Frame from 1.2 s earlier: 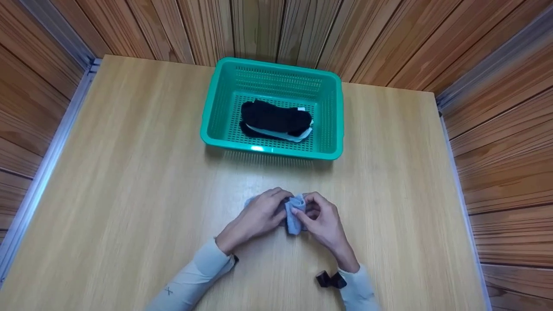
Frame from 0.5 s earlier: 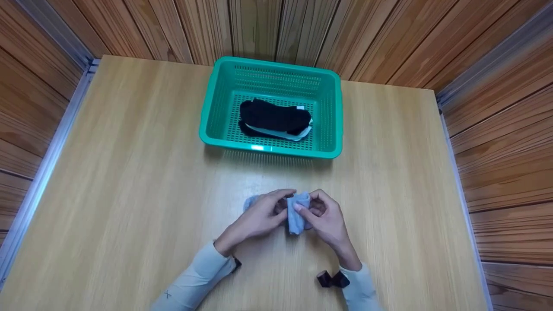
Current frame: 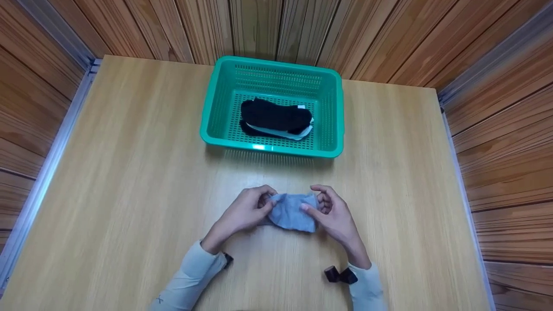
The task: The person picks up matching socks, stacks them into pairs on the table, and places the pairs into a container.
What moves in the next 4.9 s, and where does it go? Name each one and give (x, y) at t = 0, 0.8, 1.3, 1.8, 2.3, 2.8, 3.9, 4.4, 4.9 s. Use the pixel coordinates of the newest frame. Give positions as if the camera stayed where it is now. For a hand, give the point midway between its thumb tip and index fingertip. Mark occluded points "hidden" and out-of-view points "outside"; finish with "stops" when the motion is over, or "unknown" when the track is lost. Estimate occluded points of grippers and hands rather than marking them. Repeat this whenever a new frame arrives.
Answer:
light blue-gray ankle sock: (292, 212) (284, 208) (282, 210) (283, 210) (282, 212) (283, 211) (283, 207) (285, 198) (290, 178)
left hand: (281, 202) (261, 200) (255, 208) (257, 203) (259, 210) (258, 204) (254, 196) (256, 186) (262, 169)
right hand: (311, 199) (318, 207) (316, 203) (316, 204) (312, 209) (316, 209) (317, 204) (321, 197) (327, 176)

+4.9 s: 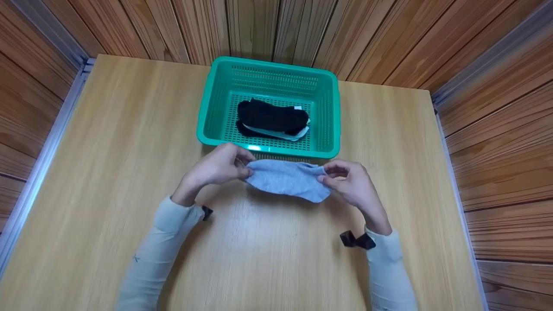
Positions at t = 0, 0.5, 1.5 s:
light blue-gray ankle sock: (287, 179) (285, 152) (279, 110)
left hand: (259, 170) (256, 144) (254, 105)
right hand: (324, 176) (318, 147) (310, 103)

